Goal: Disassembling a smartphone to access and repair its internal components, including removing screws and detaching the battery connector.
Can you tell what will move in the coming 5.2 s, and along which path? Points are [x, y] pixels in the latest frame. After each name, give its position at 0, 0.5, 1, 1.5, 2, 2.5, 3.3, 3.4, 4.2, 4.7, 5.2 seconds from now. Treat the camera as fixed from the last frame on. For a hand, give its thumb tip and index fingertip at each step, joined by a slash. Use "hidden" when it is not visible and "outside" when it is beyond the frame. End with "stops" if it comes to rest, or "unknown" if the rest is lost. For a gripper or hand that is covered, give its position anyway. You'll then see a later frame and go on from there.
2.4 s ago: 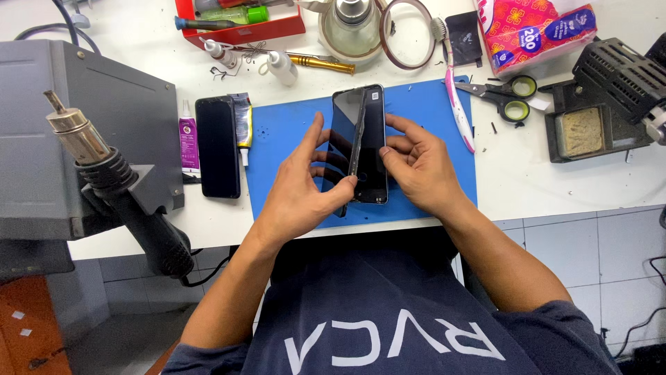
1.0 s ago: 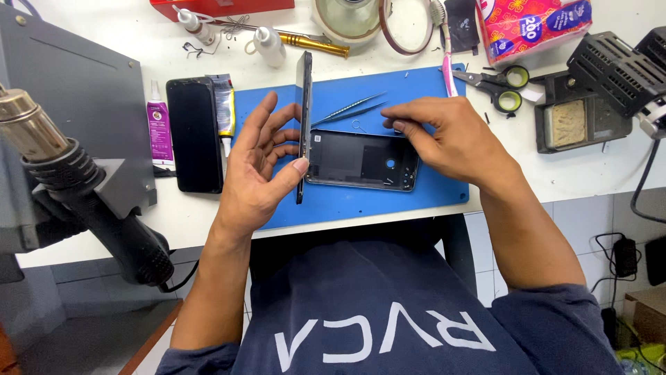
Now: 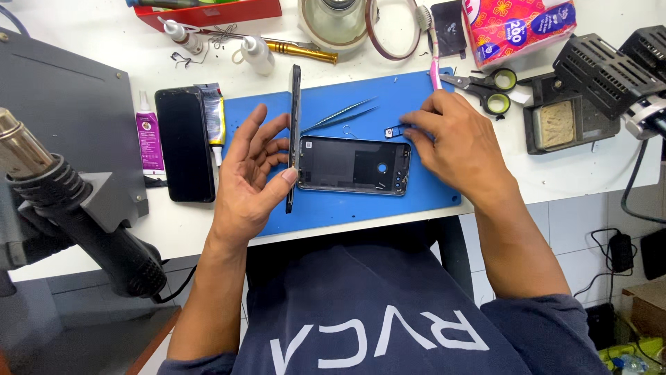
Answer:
smartphone body with exposed battery: [293, 138] [294, 138] [295, 136] [290, 137] [279, 136] [278, 133] [298, 140] [296, 140] [297, 142] [294, 142] [282, 150]
dark phone back cover: [354, 166] [354, 166] [354, 166] [352, 164] [347, 155] [346, 152] [344, 174] stops
left hand: [294, 176]/[263, 110] [296, 176]/[264, 110] [296, 175]/[265, 110] [290, 178]/[259, 111] [281, 181]/[243, 110] [279, 178]/[239, 107] [297, 185]/[254, 109] [297, 184]/[253, 107] [297, 184]/[254, 110] [290, 187]/[255, 116] [276, 187]/[273, 136]
right hand: [409, 130]/[405, 121] [408, 131]/[403, 126] [401, 141]/[396, 136] [396, 138]/[394, 136] [397, 129]/[398, 136] [395, 128]/[396, 133] [397, 125]/[393, 121] [397, 126]/[393, 121] [391, 130]/[385, 129] stops

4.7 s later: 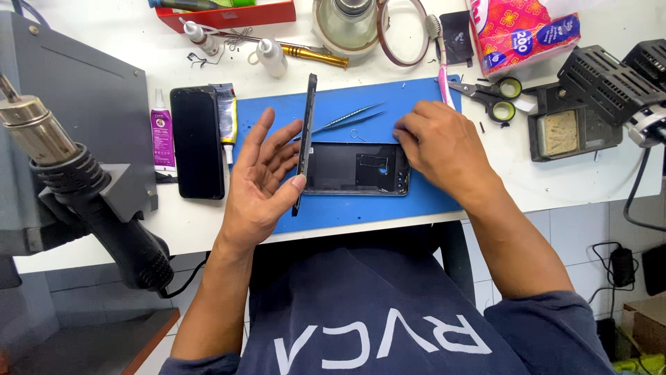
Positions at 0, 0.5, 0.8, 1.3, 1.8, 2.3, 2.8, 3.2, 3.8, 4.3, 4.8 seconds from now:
smartphone body with exposed battery: [306, 143] [295, 149] [302, 158] [320, 194] [318, 186] [304, 201] [323, 190] [331, 187] [347, 180] stops
dark phone back cover: [356, 169] [356, 169] [356, 169] [356, 169] [356, 169] [359, 164] [394, 110] [400, 111] [408, 95] [405, 83] [362, 87]
blue-green metal tweezers: [348, 118] [348, 118] [348, 118] [348, 118] [348, 118] [348, 118] [348, 118] [348, 118] [348, 118] [368, 137] [361, 143]
left hand: [301, 186]/[270, 115] [288, 185]/[286, 136] [276, 174]/[292, 144] [302, 195]/[312, 161] [313, 223]/[290, 162] [300, 235]/[278, 174] [314, 224]/[303, 166] [325, 221]/[321, 161] [352, 175]/[343, 139] [346, 137]/[354, 137] [348, 156]/[351, 140]
right hand: [401, 132]/[400, 129] [400, 134]/[397, 133] [370, 157]/[365, 160] [356, 191]/[320, 142] [359, 212]/[356, 128] [385, 192]/[377, 139] [418, 148]/[428, 89] [418, 154]/[430, 96] [424, 143]/[442, 82] [415, 135]/[437, 72] [390, 131]/[394, 75]

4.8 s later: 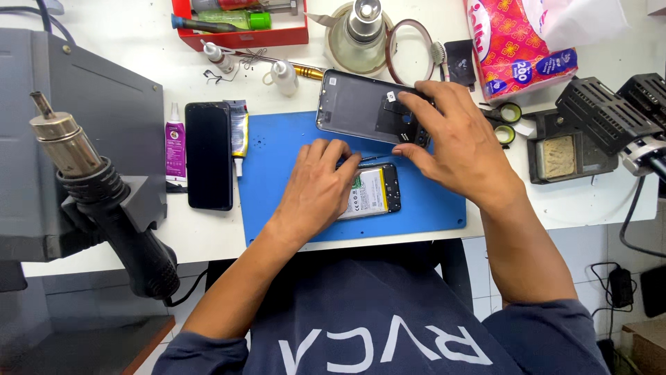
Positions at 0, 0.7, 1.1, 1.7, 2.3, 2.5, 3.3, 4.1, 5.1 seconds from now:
dark phone back cover: [373, 108] [354, 112] [361, 107] [398, 108] [391, 114] [372, 125] [374, 121] [343, 133] [343, 133]
blue-green metal tweezers: [368, 159] [341, 161] [305, 154] [278, 166] [272, 166] [278, 163] [299, 155] [320, 129] [319, 156]
SIM ejector pin: hidden hidden hidden hidden hidden [354, 136] [338, 147] stops
gold precision screwdriver: [307, 72] [307, 72] [307, 72] [307, 72] [307, 72] [307, 72] [307, 72] [318, 75] [332, 93]
thin metal pry tool: [256, 58] [256, 58] [256, 58] [256, 58] [256, 58] [256, 58] [256, 58] [256, 58] [290, 75]
left hand: [354, 170]/[357, 155] [308, 170]/[317, 171] [281, 156]/[283, 165] [345, 159]/[344, 170] [335, 146]/[334, 165] [333, 122]/[331, 149] [293, 160]/[294, 155] [316, 139]/[319, 133] [311, 152]/[316, 148]
right hand: [396, 148]/[402, 96] [383, 148]/[386, 100] [386, 147]/[395, 98] [412, 152]/[434, 99] [407, 155]/[426, 102] [390, 165]/[401, 109] [398, 157]/[403, 104] [352, 100]/[343, 91] [368, 106]/[374, 113]

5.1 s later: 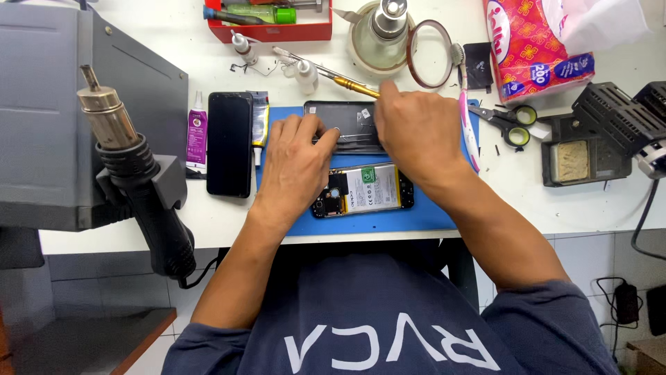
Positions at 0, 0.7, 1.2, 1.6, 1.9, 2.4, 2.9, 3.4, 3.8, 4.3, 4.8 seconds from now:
blue-green metal tweezers: [346, 141] [345, 131] [370, 100] [354, 101] [356, 106] [338, 118] [358, 136] [361, 148] [364, 148] [438, 145] [369, 132]
gold precision screwdriver: [355, 86] [413, 122] [432, 113] [463, 127] [462, 124] [480, 125] [436, 134] [456, 127] [412, 153] [528, 162] [466, 147]
thin metal pry tool: [314, 68] [366, 92] [408, 97] [381, 106] [385, 105] [362, 109] [375, 133] [375, 142] [376, 141] [493, 136] [493, 136]
left hand: [330, 144]/[334, 140] [330, 138]/[332, 131] [350, 112]/[360, 92] [328, 109]/[335, 112] [324, 117]/[336, 116] [309, 122]/[318, 123] [335, 132]/[342, 135] [339, 134]/[345, 137] [351, 136]/[354, 134] [426, 150]/[431, 132] [355, 143]/[361, 116]
right hand: [387, 101]/[393, 108] [440, 128]/[441, 122] [458, 120]/[457, 121] [486, 136]/[490, 135] [483, 137]/[487, 140] [499, 135]/[503, 139] [449, 135]/[444, 116] [434, 143]/[428, 133] [402, 152]/[399, 150] [499, 166]/[500, 167] [429, 157]/[445, 138]

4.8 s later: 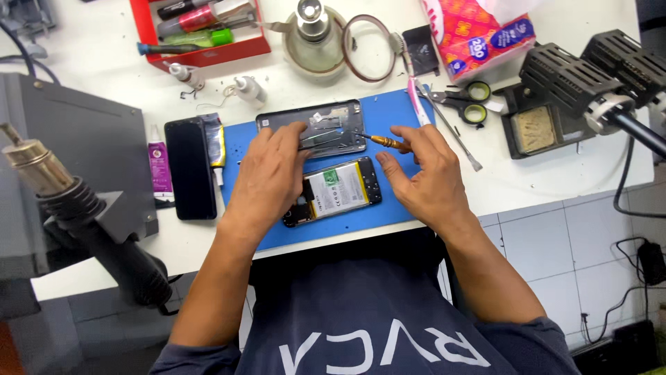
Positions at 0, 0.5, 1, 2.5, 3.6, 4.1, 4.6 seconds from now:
blue-green metal tweezers: [317, 139] [278, 126] [273, 120] [257, 138] stops
gold precision screwdriver: [387, 142] [354, 134] [347, 137] [381, 153] [373, 157] [363, 154] hidden
left hand: [304, 152]/[305, 126] [265, 141]/[269, 128] [263, 141]/[263, 122] [332, 210]/[329, 178] [334, 213]/[326, 174] [333, 214]/[326, 173] [312, 205]/[306, 167]
right hand: [378, 154]/[390, 132] [349, 147]/[353, 127] [348, 149]/[347, 131] [377, 148]/[381, 147] [369, 152]/[375, 155] [353, 152]/[357, 151] [344, 162]/[349, 163]

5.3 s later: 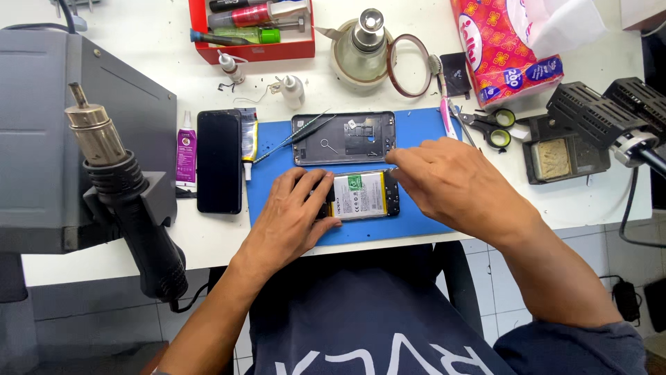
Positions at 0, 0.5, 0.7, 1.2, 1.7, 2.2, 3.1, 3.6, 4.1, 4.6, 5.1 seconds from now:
left hand: [338, 218]/[334, 175] [337, 221]/[334, 178] [342, 217]/[337, 175] [365, 190]/[367, 167] [393, 185]/[387, 164] [347, 219]/[341, 179] [335, 214]/[330, 168] stops
right hand: [398, 168]/[400, 171] [398, 162]/[406, 161] [395, 173]/[406, 164] [396, 171]/[408, 163] [391, 172]/[400, 174] [398, 172]/[412, 170] [401, 169]/[412, 174] [402, 172]/[414, 173] [404, 176]/[415, 174] [399, 183]/[409, 160] [403, 175]/[407, 160]

